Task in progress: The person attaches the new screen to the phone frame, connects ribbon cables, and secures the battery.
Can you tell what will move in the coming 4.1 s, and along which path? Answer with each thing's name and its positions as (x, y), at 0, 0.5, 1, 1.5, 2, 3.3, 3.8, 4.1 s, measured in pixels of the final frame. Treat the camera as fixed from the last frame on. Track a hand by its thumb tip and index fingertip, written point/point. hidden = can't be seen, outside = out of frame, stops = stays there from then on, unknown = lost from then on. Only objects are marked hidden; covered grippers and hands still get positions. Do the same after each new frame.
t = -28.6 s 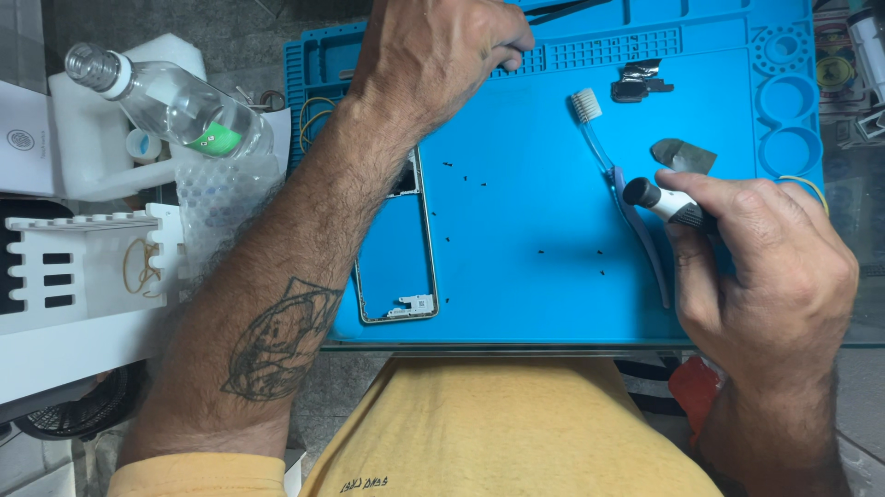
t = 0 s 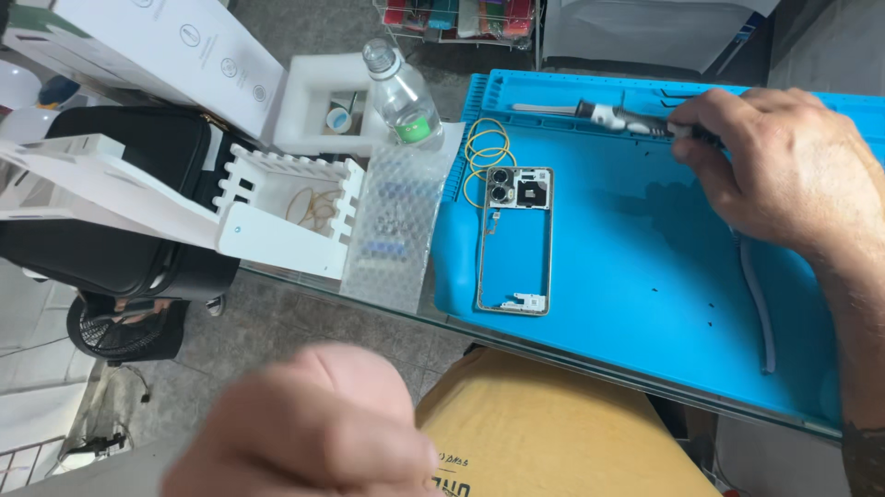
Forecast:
black and white precision screwdriver: (647, 126) (651, 88) (645, 76) (570, 74) (556, 69) (556, 69) hidden hidden
right hand: (686, 156)/(689, 123) (685, 114)/(692, 99) (684, 95)/(694, 71) (610, 87)/(605, 62) (579, 392)/(582, 388) (851, 429)/(832, 402) (474, 108)/(478, 91) (461, 98)/(462, 74)

